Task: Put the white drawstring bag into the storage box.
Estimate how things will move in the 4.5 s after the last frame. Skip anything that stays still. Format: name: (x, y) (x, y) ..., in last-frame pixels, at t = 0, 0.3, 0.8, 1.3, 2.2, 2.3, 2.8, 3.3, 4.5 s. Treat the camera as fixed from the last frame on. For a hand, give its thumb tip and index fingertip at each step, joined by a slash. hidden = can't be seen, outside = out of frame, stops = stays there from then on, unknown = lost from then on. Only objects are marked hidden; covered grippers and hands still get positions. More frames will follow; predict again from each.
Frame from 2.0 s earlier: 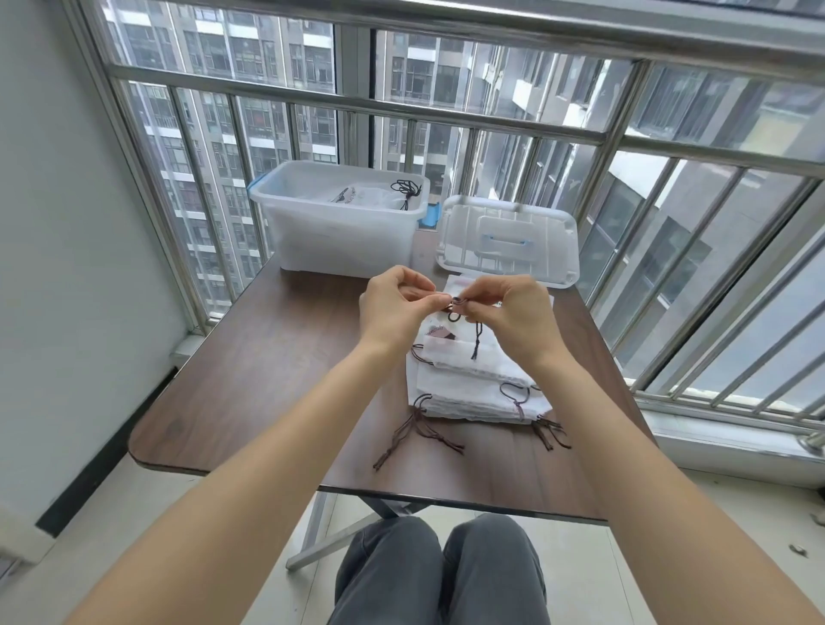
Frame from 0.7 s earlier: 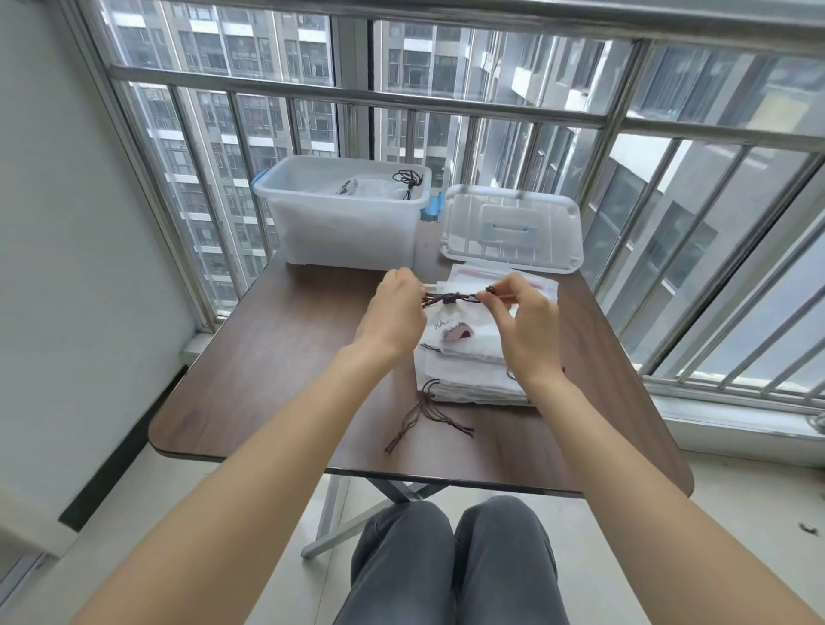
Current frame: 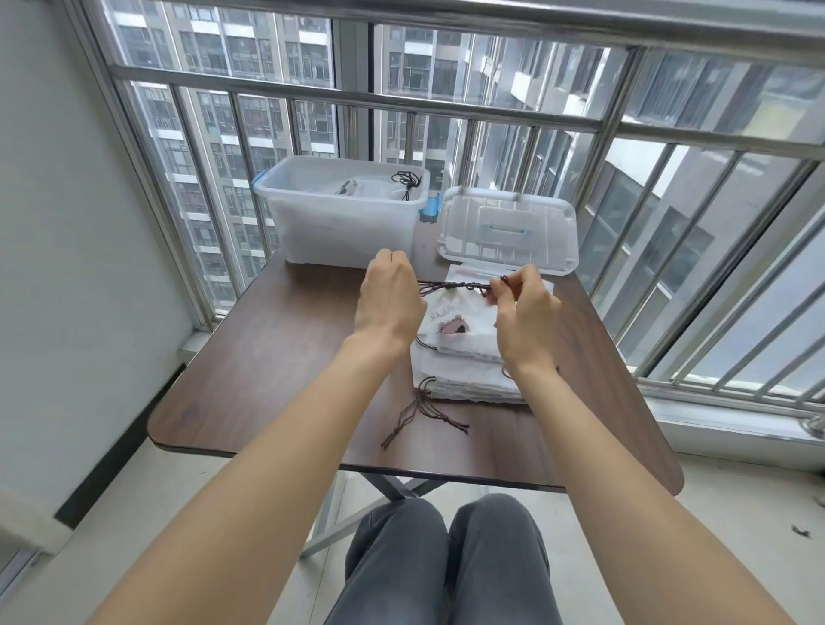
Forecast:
white drawstring bag with bear print: (456, 317) (456, 314) (450, 329) (432, 330) (462, 220) (435, 194) (357, 156) (365, 192) (376, 198)
left hand: (391, 285)/(401, 271) (393, 276)/(397, 266) (431, 277)/(436, 288) (442, 275)/(451, 288) (410, 214)/(382, 185) (385, 183)/(349, 147) (317, 160)/(281, 129) (347, 185)/(349, 194) (357, 181)/(349, 195)
right hand: (499, 278)/(502, 290) (502, 271)/(502, 282) (488, 262)/(497, 275) (459, 297)/(455, 300) (520, 216)/(514, 214) (501, 187)/(486, 189) (420, 168)/(405, 145) (370, 166)/(370, 165) (406, 187)/(403, 193)

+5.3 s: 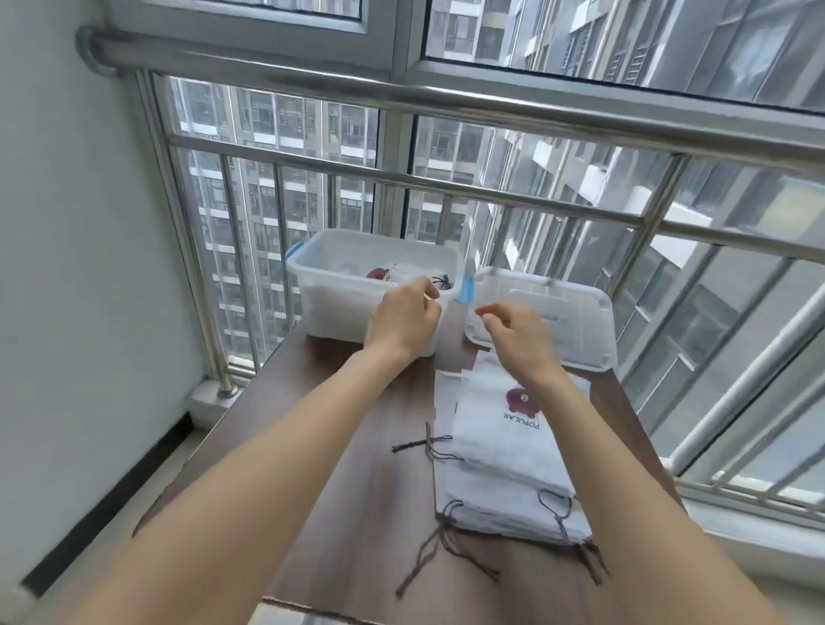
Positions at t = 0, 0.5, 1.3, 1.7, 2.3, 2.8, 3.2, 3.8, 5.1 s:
white drawstring bag with bear print: (513, 419) (522, 426) (519, 426) (500, 412) (498, 414) (493, 409) (491, 426) (494, 419) (464, 408)
left hand: (428, 299)/(436, 297) (471, 469)/(481, 435) (463, 432)/(468, 439) (444, 412)/(451, 418) (449, 428)/(442, 456) (416, 415)/(422, 434) (472, 469)/(447, 455) (450, 419)/(422, 434) (493, 418)/(515, 422)
right hand: (489, 314)/(476, 308) (555, 498)/(537, 455) (554, 469)/(574, 478) (572, 464)/(563, 455) (555, 446)/(545, 453) (594, 446)/(590, 456) (519, 470)/(553, 450) (540, 450)/(561, 486) (494, 448)/(476, 466)

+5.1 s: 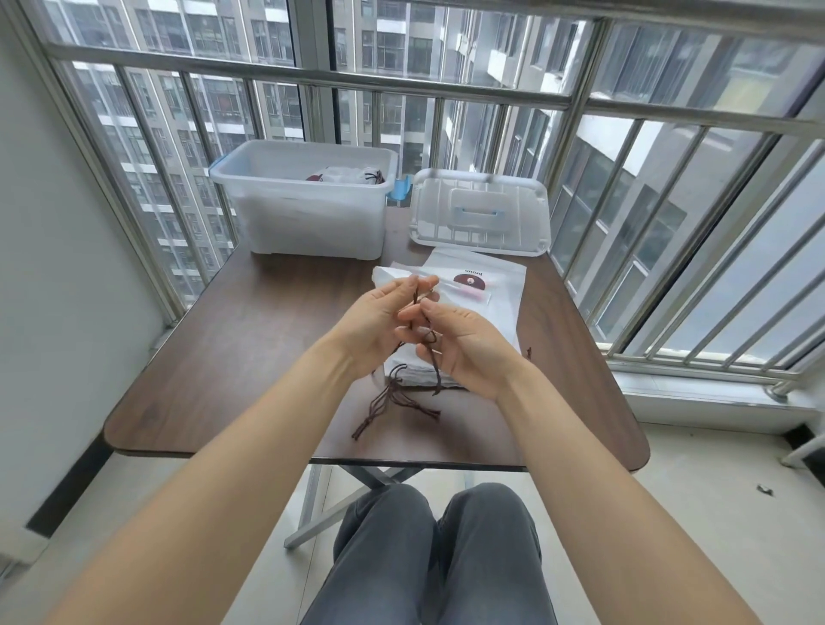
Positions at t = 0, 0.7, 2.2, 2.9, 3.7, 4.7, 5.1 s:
white drawstring bag with bear print: (397, 281) (388, 290) (430, 319) (428, 322) (412, 333) (417, 330) (423, 331)
left hand: (419, 279)/(440, 282) (428, 282)/(446, 290) (391, 277)/(375, 302) (405, 276)/(417, 284) (422, 302)/(451, 278) (418, 303)/(423, 295) (418, 289)/(423, 284)
right hand: (420, 302)/(404, 316) (432, 320)/(432, 330) (457, 302)/(449, 315) (448, 282)/(443, 295) (441, 292)/(449, 289) (433, 298)/(423, 300) (431, 299)/(431, 297)

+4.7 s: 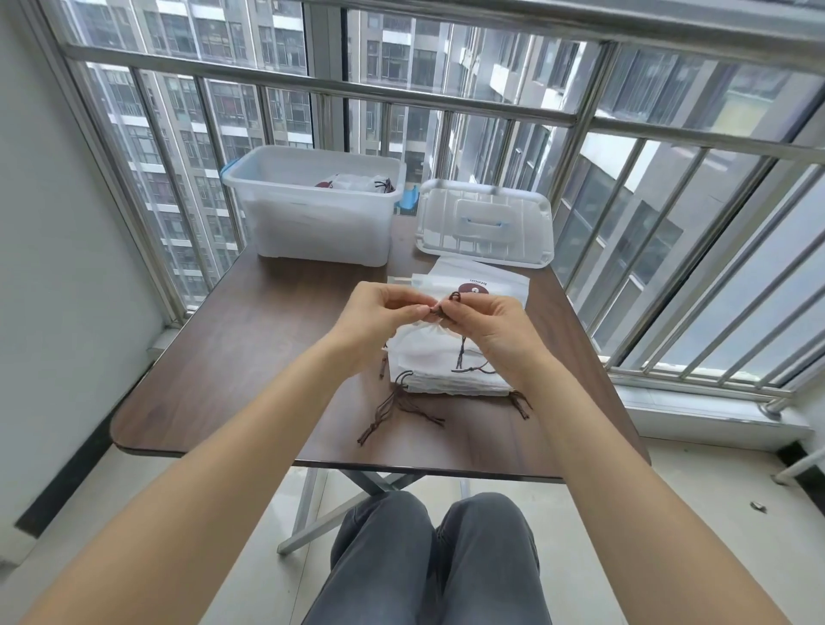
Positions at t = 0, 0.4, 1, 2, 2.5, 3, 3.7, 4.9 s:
white drawstring bag with bear print: (425, 338) (431, 339) (418, 355) (413, 344) (425, 302) (419, 228) (332, 174) (359, 185)
left hand: (427, 311)/(432, 303) (428, 298)/(432, 293) (425, 295)/(435, 309) (406, 301)/(410, 315) (369, 289)/(362, 305) (370, 225)/(355, 183) (277, 169)/(265, 151) (334, 151)/(341, 152)
right hand: (443, 306)/(433, 308) (440, 307)/(440, 306) (439, 301)/(445, 309) (456, 305)/(459, 296) (469, 292)/(472, 285) (489, 263)/(482, 238) (391, 163)/(381, 153) (391, 168)/(376, 162)

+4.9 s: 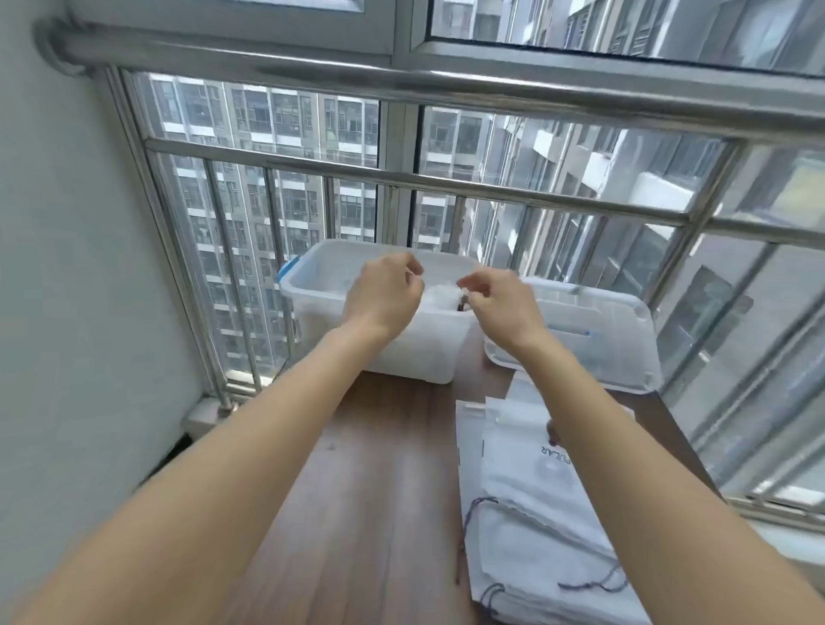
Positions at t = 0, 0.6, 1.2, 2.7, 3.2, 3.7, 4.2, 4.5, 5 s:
white drawstring bag with bear print: (541, 466) (558, 451) (534, 439) (525, 440) (527, 454) (527, 487) (522, 490) (521, 492) (549, 487)
left hand: (410, 269)/(417, 268) (499, 497)/(509, 473) (501, 488)/(495, 499) (434, 486)/(442, 503) (502, 505)/(485, 522) (489, 504)/(459, 514) (468, 479)/(453, 506) (463, 481)/(450, 510) (520, 513)/(533, 539)
right hand: (477, 290)/(457, 278) (582, 543)/(583, 510) (635, 546)/(606, 530) (643, 527)/(651, 531) (583, 537)/(588, 520) (608, 526)/(611, 536) (618, 528)/(619, 542) (617, 535)/(620, 551) (582, 541)/(579, 578)

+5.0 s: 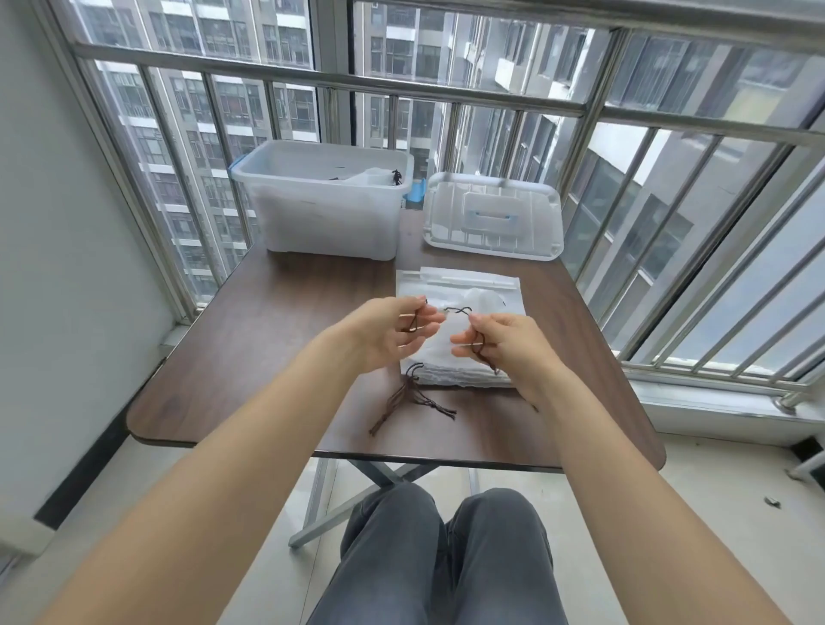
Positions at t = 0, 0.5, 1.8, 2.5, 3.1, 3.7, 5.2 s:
white drawstring bag with bear print: (464, 316) (452, 296) (460, 324) (438, 327) (447, 325) (446, 334) (447, 335)
left hand: (426, 300)/(433, 312) (442, 286)/(453, 290) (458, 310)/(461, 315) (378, 268)/(379, 285) (425, 301)/(416, 307) (390, 300)/(386, 314) (424, 289)/(443, 293)
right hand: (468, 314)/(463, 331) (443, 305)/(433, 308) (447, 351)/(451, 361) (460, 320)/(466, 330) (479, 318)/(482, 322) (504, 323)/(488, 321) (479, 289)/(472, 295)

